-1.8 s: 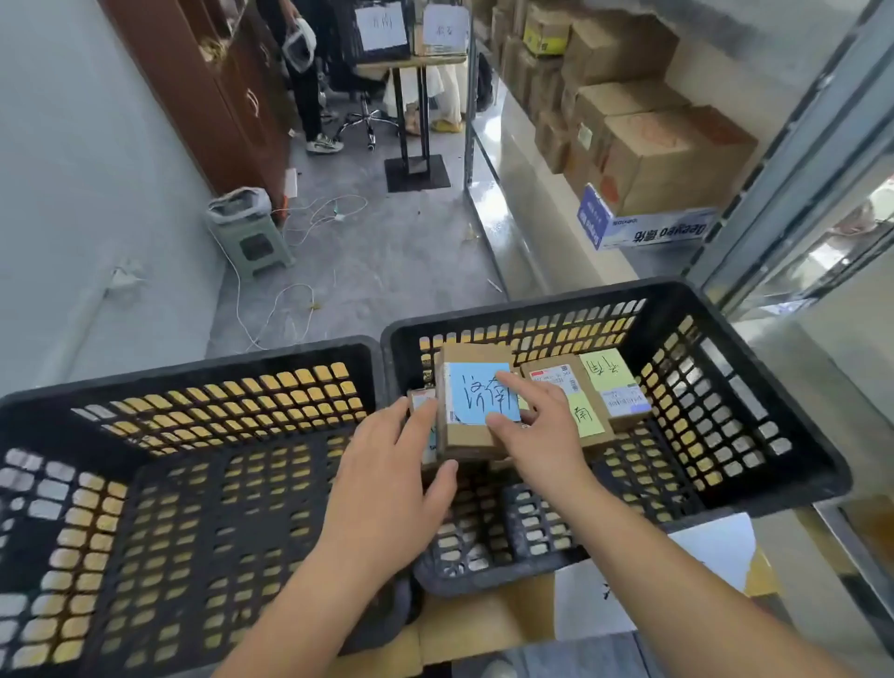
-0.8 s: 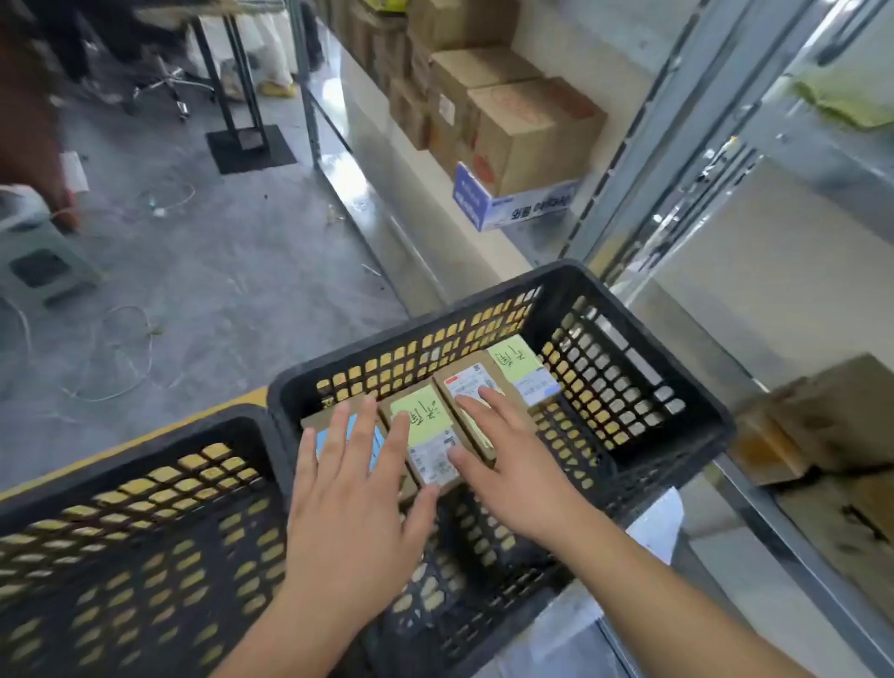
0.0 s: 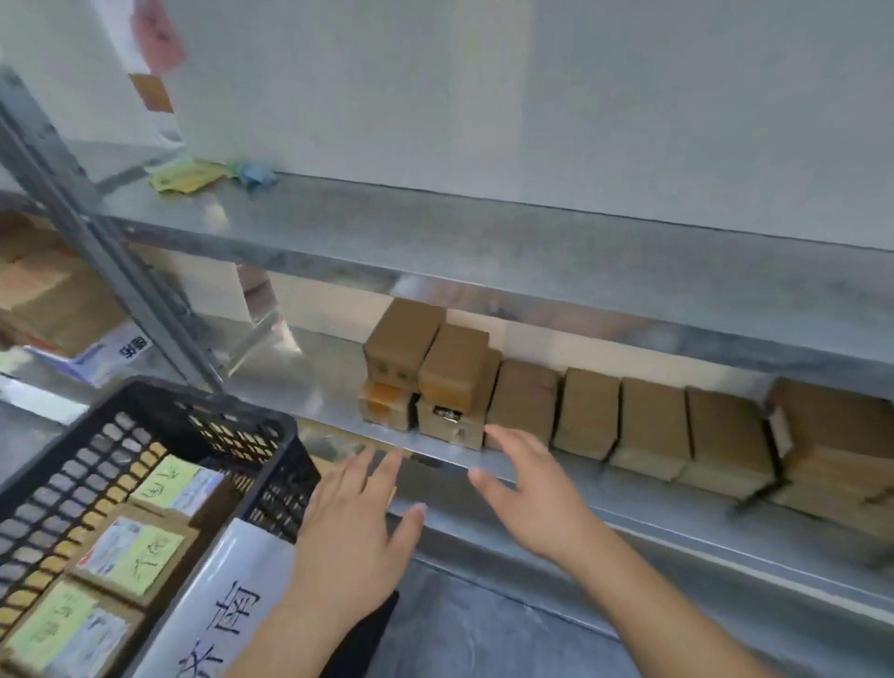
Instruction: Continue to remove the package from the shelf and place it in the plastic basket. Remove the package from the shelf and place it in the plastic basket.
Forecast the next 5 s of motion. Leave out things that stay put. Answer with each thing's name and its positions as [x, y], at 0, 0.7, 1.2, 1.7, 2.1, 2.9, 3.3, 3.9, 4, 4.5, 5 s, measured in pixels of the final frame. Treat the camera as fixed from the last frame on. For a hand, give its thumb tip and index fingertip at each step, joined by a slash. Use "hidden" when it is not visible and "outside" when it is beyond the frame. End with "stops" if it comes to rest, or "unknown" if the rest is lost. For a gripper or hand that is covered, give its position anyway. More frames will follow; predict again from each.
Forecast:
small box with pink note and marker-written label: [454, 363] [448, 356] [472, 382] [524, 488] [464, 548] outside outside [19, 637] [20, 637] outside outside
left hand: [420, 501]/[398, 440] [445, 372]/[433, 363] [466, 401]/[451, 341] [503, 477]/[491, 435] [461, 536]/[448, 562] outside outside outside outside outside outside/[9, 673]
right hand: [473, 465]/[484, 420] [455, 364]/[469, 370] [467, 414]/[483, 352] [529, 472]/[533, 448] [483, 526]/[494, 553] outside outside [14, 621]/outside [14, 620]/outside outside [128, 608]/[161, 541]

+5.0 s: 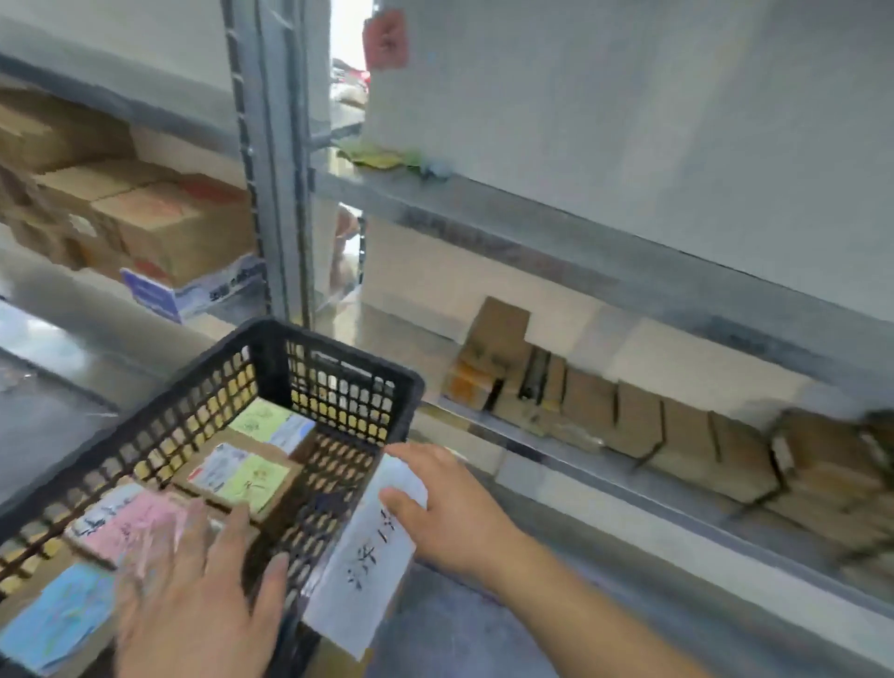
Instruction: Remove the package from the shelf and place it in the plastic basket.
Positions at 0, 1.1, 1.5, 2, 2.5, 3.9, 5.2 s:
cardboard box with pink note and blue-marked barcode label: [496, 335] [496, 335] [494, 341] [492, 332] [511, 382] outside [211, 445]
left hand: [281, 561]/[238, 535] [528, 383]/[505, 354] [502, 327]/[486, 338] [523, 337]/[508, 316] [558, 405]/[530, 381] outside [176, 533]/[146, 493]
right hand: [384, 483]/[386, 441] [546, 395]/[552, 373] [515, 329]/[513, 347] [530, 343]/[517, 334] [539, 414]/[544, 388] outside [230, 453]/[210, 432]

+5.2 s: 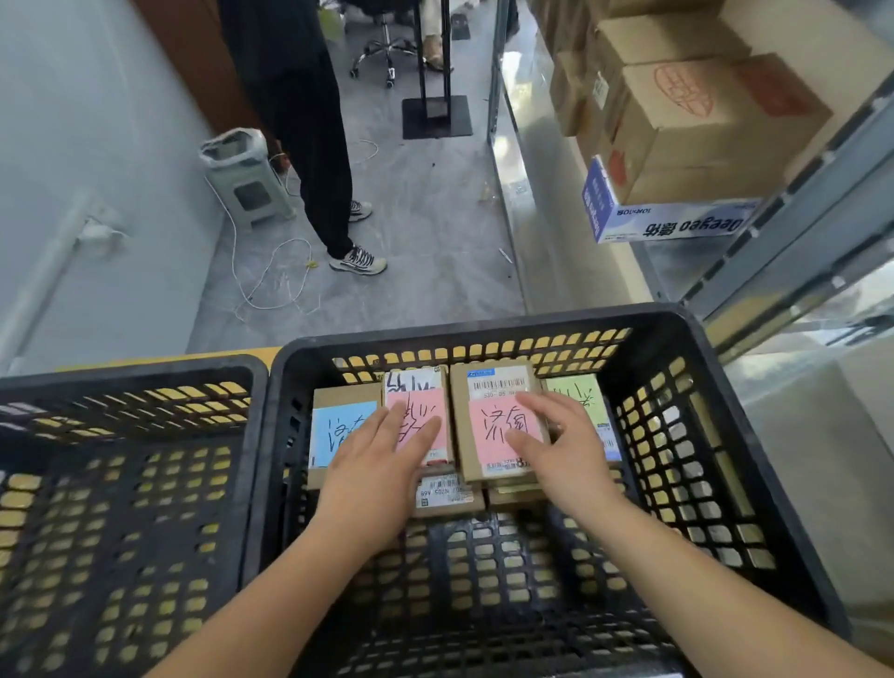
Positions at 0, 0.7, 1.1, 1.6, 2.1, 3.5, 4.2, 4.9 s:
left hand: [424, 455]/[433, 401] [476, 494]/[464, 414] outside/[662, 559] outside unknown
right hand: [510, 432]/[514, 394] [533, 442]/[554, 384] outside/[777, 616] outside unknown

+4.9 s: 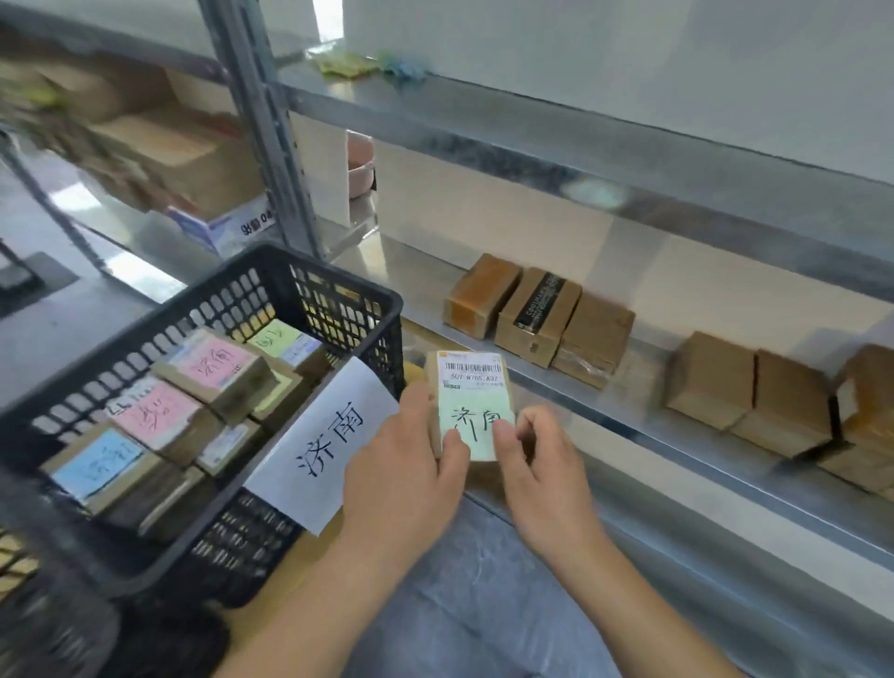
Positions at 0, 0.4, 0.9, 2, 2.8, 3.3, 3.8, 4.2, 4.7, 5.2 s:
small cardboard box with mint green note: [472, 408] [328, 394] [258, 336] [258, 327] stops
orange-taped box with blank pink note: [482, 294] [482, 294] [482, 294] [482, 294] [482, 294] [482, 294] [481, 287] [483, 297] [481, 283] [514, 406]
left hand: [454, 426]/[440, 407] [300, 436]/[280, 384] [209, 379]/[164, 339] [239, 363]/[197, 337] [389, 329]/[391, 288] [478, 322]/[471, 294] [460, 281]/[455, 266] [475, 280]/[473, 266] [473, 285]/[455, 237] [524, 376]/[501, 325]
right hand: [500, 420]/[511, 445] [342, 405]/[343, 387] [270, 326]/[264, 318] [261, 304]/[274, 293] [443, 330]/[469, 313] [491, 316]/[509, 301] [471, 281]/[496, 272] [480, 282]/[507, 283] [471, 289]/[490, 276] [529, 408]/[537, 332]

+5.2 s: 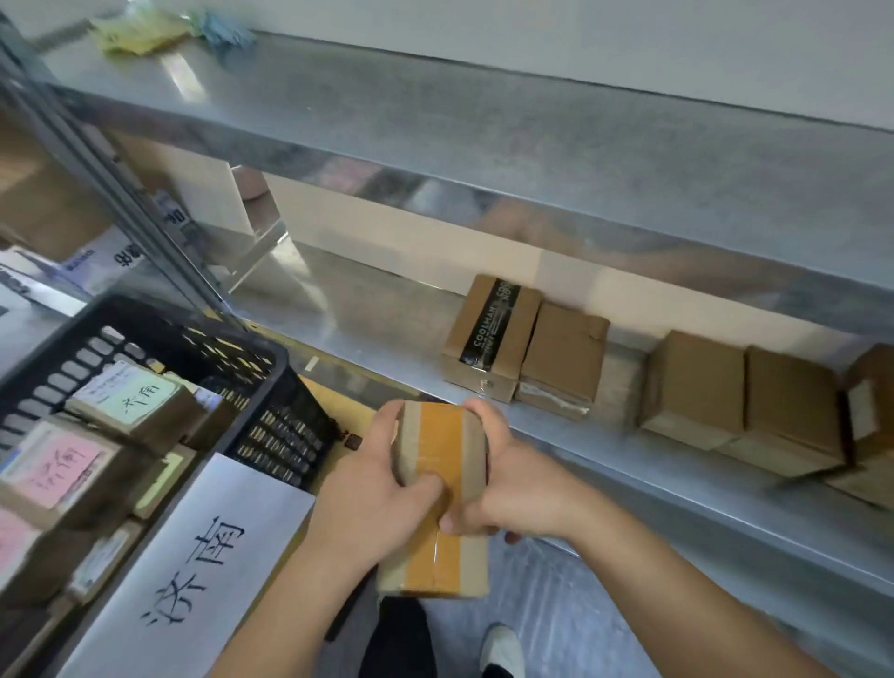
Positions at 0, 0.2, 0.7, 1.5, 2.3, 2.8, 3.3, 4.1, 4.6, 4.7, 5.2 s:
orange-taped box with blank pink note: [437, 496] [443, 567] [386, 593] [43, 666] outside outside outside stops
black-taped box with green note: [492, 334] [492, 334] [492, 334] [492, 334] [492, 334] [492, 334] [492, 334] [492, 334] [492, 334] [492, 334] [484, 361]
left hand: [436, 475]/[405, 395] [439, 481]/[419, 439] outside/[290, 606] outside outside outside outside [341, 557]/[326, 462] [478, 416]/[461, 358] [478, 382]/[462, 332] [476, 342]/[454, 352]
right hand: [443, 525]/[455, 397] [454, 493]/[481, 480] outside/[359, 588] outside outside outside outside [423, 518]/[453, 440] [519, 410]/[547, 366] [500, 378]/[531, 340] [516, 360]/[543, 370]

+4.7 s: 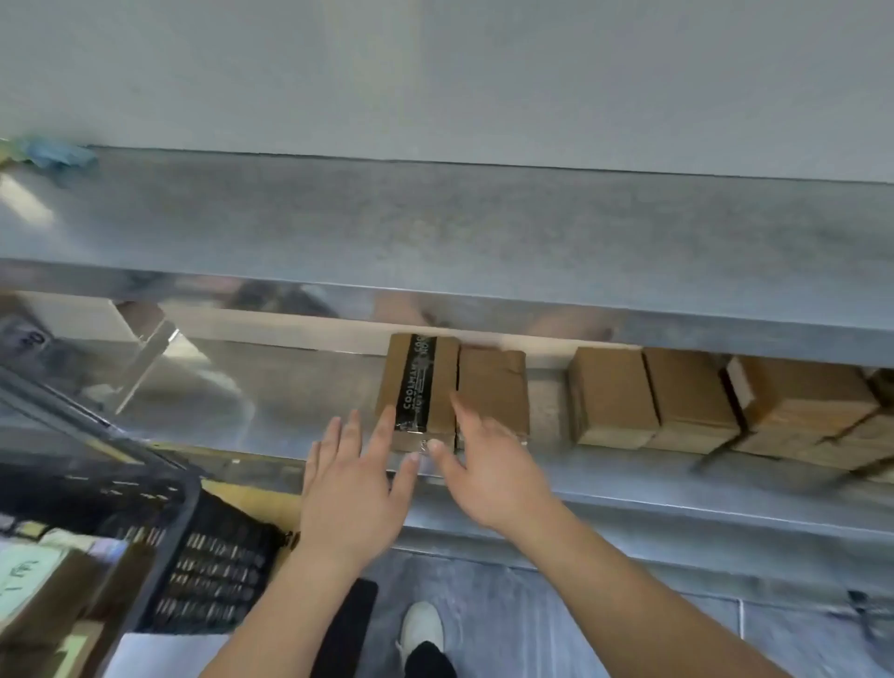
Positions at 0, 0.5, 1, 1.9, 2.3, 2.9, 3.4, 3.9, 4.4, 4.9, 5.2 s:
black-taped box with green note: [419, 389] [416, 416] [412, 427] [459, 609] [384, 661] outside outside outside outside outside outside
left hand: [412, 452]/[386, 403] [404, 404]/[384, 418] [401, 392]/[391, 426] [416, 538]/[364, 509] [337, 633]/outside outside outside outside outside outside outside
right hand: [433, 440]/[455, 392] [447, 413]/[474, 415] [421, 409]/[421, 427] [433, 546]/[442, 469] [379, 626]/[412, 626] outside outside outside outside outside outside

